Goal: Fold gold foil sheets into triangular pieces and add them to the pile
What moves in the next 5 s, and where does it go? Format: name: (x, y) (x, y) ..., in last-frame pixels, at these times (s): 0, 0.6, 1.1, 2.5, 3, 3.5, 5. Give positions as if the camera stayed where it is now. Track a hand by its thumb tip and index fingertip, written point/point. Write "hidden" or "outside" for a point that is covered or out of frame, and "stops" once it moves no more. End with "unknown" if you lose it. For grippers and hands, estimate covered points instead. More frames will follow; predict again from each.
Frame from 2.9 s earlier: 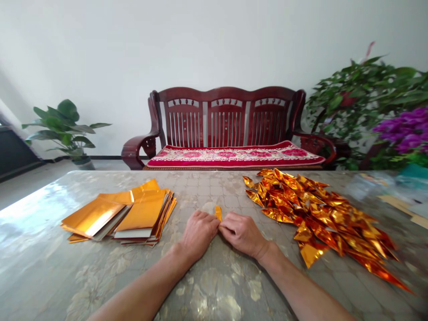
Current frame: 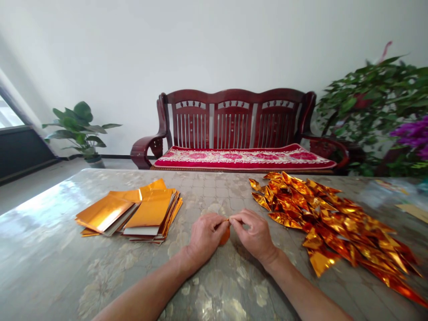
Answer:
folded gold foil piece: (225, 232) (225, 236) (227, 235) (231, 219) (231, 219) (225, 221) (224, 226)
left hand: (227, 221)/(227, 231) (233, 221)/(230, 233) (233, 219)/(230, 233) (219, 217)/(227, 215) (220, 220)/(224, 220) (214, 219)/(216, 216) (215, 222)/(216, 227)
right hand: (233, 217)/(231, 223) (231, 214)/(228, 218) (229, 215)/(229, 220) (242, 205)/(242, 213) (241, 206)/(241, 212) (236, 220)/(234, 219) (233, 227)/(227, 229)

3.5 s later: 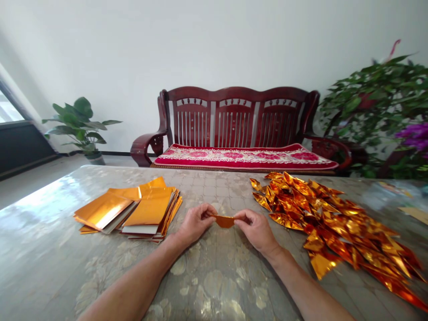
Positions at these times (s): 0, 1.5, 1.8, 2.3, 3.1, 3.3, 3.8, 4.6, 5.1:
left hand: (214, 219)/(215, 216) (215, 222)/(216, 227) (217, 225)/(221, 230) (217, 225)/(221, 229) (220, 225)/(224, 226) (220, 225)/(224, 226) (220, 228)/(225, 229) (223, 228)/(226, 232) (224, 229)/(226, 235)
right hand: (236, 220)/(234, 219) (233, 227)/(227, 229) (233, 226)/(227, 228) (232, 227)/(224, 228) (230, 227)/(223, 226) (231, 228)/(223, 227) (231, 228)/(223, 229) stops

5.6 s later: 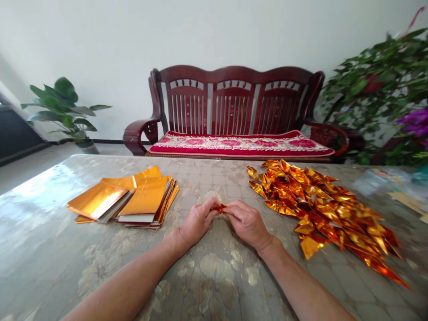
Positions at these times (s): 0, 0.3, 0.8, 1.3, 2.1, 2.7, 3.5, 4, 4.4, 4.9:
left hand: (217, 211)/(221, 209) (214, 208)/(219, 206) (218, 210)/(219, 213) (218, 213)/(218, 218) (217, 216)/(217, 219) (222, 214)/(220, 220) (223, 215)/(220, 221) (221, 212)/(222, 218) (217, 207)/(222, 208) (216, 206)/(220, 206)
right hand: (228, 212)/(221, 212) (230, 211)/(221, 209) (229, 210)/(224, 209) (227, 212)/(223, 213) (228, 212)/(225, 217) (232, 213)/(229, 221) (233, 214)/(231, 222) (232, 210)/(226, 214) (233, 206)/(226, 202) (234, 205)/(226, 204)

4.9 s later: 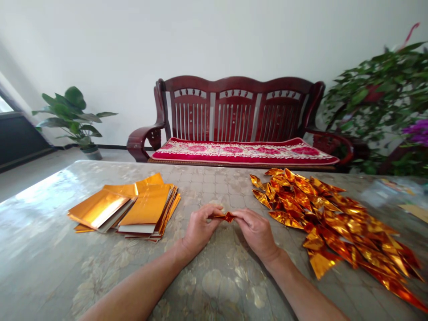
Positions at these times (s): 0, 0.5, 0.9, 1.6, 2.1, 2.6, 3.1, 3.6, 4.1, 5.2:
left hand: (220, 217)/(224, 216) (226, 218)/(221, 218) (228, 221)/(219, 220) (220, 221)/(223, 224) (221, 221)/(225, 223) (217, 216)/(220, 217) (223, 214)/(216, 214) (222, 218)/(218, 211) (212, 215)/(222, 209) (221, 224)/(224, 225)
right hand: (238, 216)/(230, 215) (236, 216)/(230, 212) (236, 217)/(232, 207) (232, 216)/(230, 216) (235, 217)/(231, 218) (236, 212)/(232, 214) (249, 213)/(236, 209) (242, 216)/(231, 216) (243, 219)/(231, 216) (236, 220)/(230, 222)

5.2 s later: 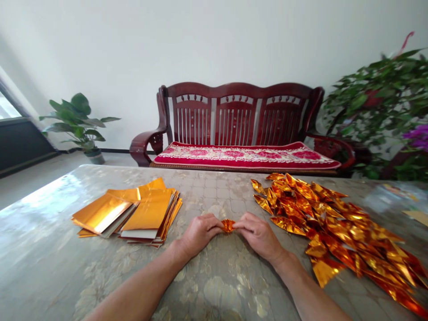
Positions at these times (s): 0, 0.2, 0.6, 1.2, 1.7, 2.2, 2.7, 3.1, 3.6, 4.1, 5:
folded gold foil piece: (228, 226) (227, 226) (227, 226) (227, 226) (225, 223) (222, 225) stops
left hand: (223, 229)/(225, 231) (223, 229)/(225, 231) (223, 228)/(227, 231) (224, 227)/(226, 231) (220, 225)/(222, 229) (216, 226)/(217, 225) (214, 226)/(219, 227) (216, 227)/(220, 231) (215, 228)/(222, 232) (217, 228)/(219, 231) (217, 228)/(221, 227)
right hand: (238, 226)/(231, 228) (236, 228)/(230, 229) (235, 228)/(228, 229) (234, 229)/(227, 228) (233, 227)/(226, 227) (229, 228)/(224, 229) (226, 227)/(221, 229) (228, 229)/(220, 229) (228, 230)/(221, 229) (228, 228)/(222, 229) (226, 228)/(219, 227)

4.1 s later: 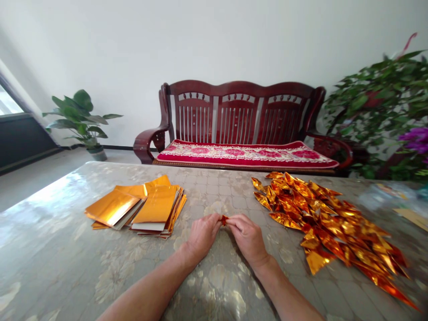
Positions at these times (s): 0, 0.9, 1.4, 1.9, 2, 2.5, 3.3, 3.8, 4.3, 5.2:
left hand: (220, 222)/(221, 224) (220, 222)/(223, 221) (220, 222)/(223, 221) (221, 224)/(223, 229) (221, 225)/(222, 230) (219, 223)/(221, 228) (225, 214)/(224, 215) (224, 212)/(221, 213) (225, 215)/(222, 214) (229, 214)/(224, 216)
right hand: (230, 222)/(224, 223) (228, 222)/(222, 221) (230, 222)/(223, 222) (231, 222)/(225, 212) (231, 222)/(225, 212) (231, 222)/(225, 207) (237, 217)/(229, 205) (241, 215)/(236, 208) (229, 219)/(228, 217) (231, 215)/(231, 220)

